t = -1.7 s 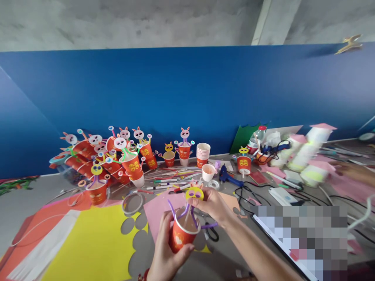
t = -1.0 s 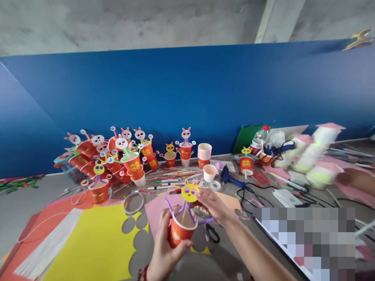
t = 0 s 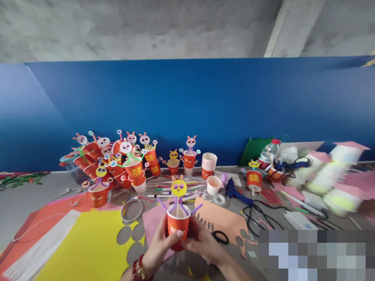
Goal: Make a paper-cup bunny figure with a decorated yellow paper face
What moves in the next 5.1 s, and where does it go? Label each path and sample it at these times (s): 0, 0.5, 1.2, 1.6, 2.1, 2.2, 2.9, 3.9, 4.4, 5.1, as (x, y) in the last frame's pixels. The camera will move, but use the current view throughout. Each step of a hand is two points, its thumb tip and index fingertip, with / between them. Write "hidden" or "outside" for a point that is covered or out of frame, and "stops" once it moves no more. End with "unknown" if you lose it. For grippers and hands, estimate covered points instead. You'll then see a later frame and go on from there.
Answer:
red paper cup bunny with yellow face and purple straws: (178, 222) (179, 224) (178, 222) (178, 222) (179, 227) (181, 232) (189, 240) (191, 244) stops
left hand: (180, 229)/(177, 207) (182, 236)/(178, 211) (179, 235)/(179, 210) (177, 232)/(177, 210) (174, 237)/(177, 213) (175, 241)/(179, 215) (183, 258)/(181, 226) (184, 262)/(184, 228) (186, 266)/(185, 231) (186, 264)/(188, 230)
right hand: (182, 246)/(177, 213) (177, 249)/(177, 218) (178, 249)/(177, 217) (177, 244)/(177, 214) (201, 223)/(188, 213) (207, 214)/(193, 211) (202, 215)/(199, 215) (204, 210)/(205, 216) (207, 207)/(207, 215) (201, 214)/(201, 222)

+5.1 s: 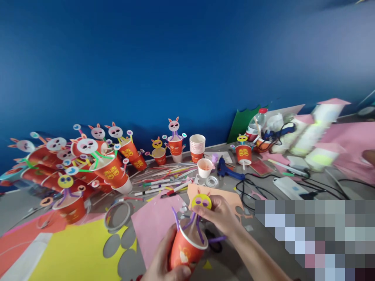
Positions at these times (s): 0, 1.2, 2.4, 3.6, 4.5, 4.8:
red paper cup bunny with yellow face and purple straws: (189, 244) (188, 244) (144, 222) (104, 222) (109, 220) (105, 221)
left hand: (183, 270)/(183, 224) (183, 268)/(185, 223) (138, 231)/(139, 208) (97, 225)/(104, 214) (98, 231)/(97, 215) (98, 235)/(93, 215)
right hand: (193, 208)/(195, 215) (195, 205)/(196, 212) (186, 201)/(187, 213) (183, 205)/(189, 217) stops

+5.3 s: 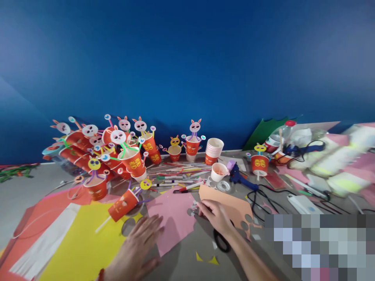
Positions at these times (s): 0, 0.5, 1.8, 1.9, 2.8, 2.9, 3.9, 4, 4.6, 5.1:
peach paper sheet with cut-out holes: (231, 208) (231, 208) (219, 204) (222, 205) (223, 208) (225, 209) (231, 216) stops
left hand: (159, 257)/(166, 228) (167, 255)/(174, 232) (169, 247)/(176, 232) (169, 247)/(177, 231) (170, 247)/(177, 231) (170, 247)/(177, 231) (172, 246)/(177, 231) (172, 246)/(178, 231) (171, 247)/(178, 232) (170, 252)/(179, 235)
right hand: (199, 202)/(202, 216) (199, 202)/(203, 216) (222, 204)/(220, 193) (231, 205)/(227, 192) (239, 202)/(229, 194) (240, 201)/(231, 195) (199, 236)/(192, 215) (191, 251)/(183, 222) (192, 241)/(189, 212) (207, 232)/(202, 209)

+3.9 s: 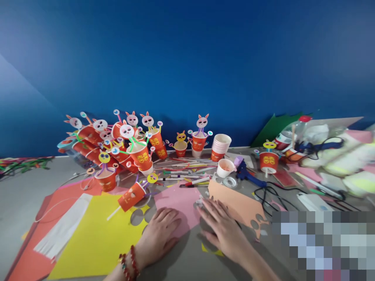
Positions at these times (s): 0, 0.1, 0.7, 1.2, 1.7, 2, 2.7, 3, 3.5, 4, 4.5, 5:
small clear tape roll: (230, 182) (230, 182) (230, 182) (230, 182) (230, 182) (230, 186) (209, 206) (196, 224) (199, 223) stops
left hand: (178, 236)/(183, 223) (179, 237)/(184, 223) (177, 237)/(184, 224) (176, 241)/(185, 227) (174, 245)/(185, 231) (178, 239)/(185, 226) (189, 239)/(195, 220) (196, 233)/(195, 210) (200, 235)/(200, 214) stops
right hand: (205, 229)/(197, 209) (196, 241)/(189, 215) (197, 232)/(195, 205) (212, 225)/(207, 203) (235, 186)/(231, 185) (235, 193)/(230, 189) (218, 216)/(212, 212) (202, 233)/(198, 228) (208, 233)/(204, 219) stops

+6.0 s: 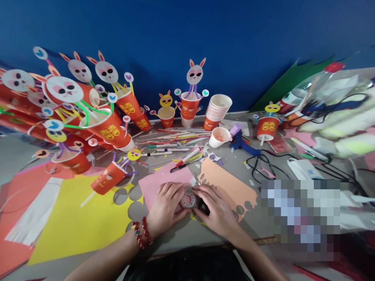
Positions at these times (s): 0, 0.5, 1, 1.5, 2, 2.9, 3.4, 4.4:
black and white pen: (180, 166) (180, 166) (180, 166) (180, 166) (180, 166) (180, 166) (176, 169) (174, 162)
right hand: (196, 204)/(192, 193) (199, 205)/(195, 189) (196, 205)/(188, 195) (193, 205)/(189, 190) (193, 205)/(188, 196) (194, 189)/(190, 183) (179, 168)/(178, 170) (170, 165)/(176, 160)

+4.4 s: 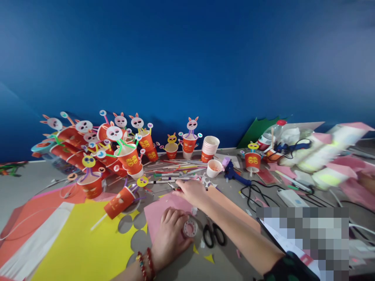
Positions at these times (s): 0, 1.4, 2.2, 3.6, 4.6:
black and white pen: (177, 188) (208, 221) (203, 223) (201, 235) (203, 225)
right hand: (174, 191)/(179, 186) (196, 223)/(195, 226) (193, 224)/(193, 228) (193, 227)/(191, 233) (192, 222)/(193, 229)

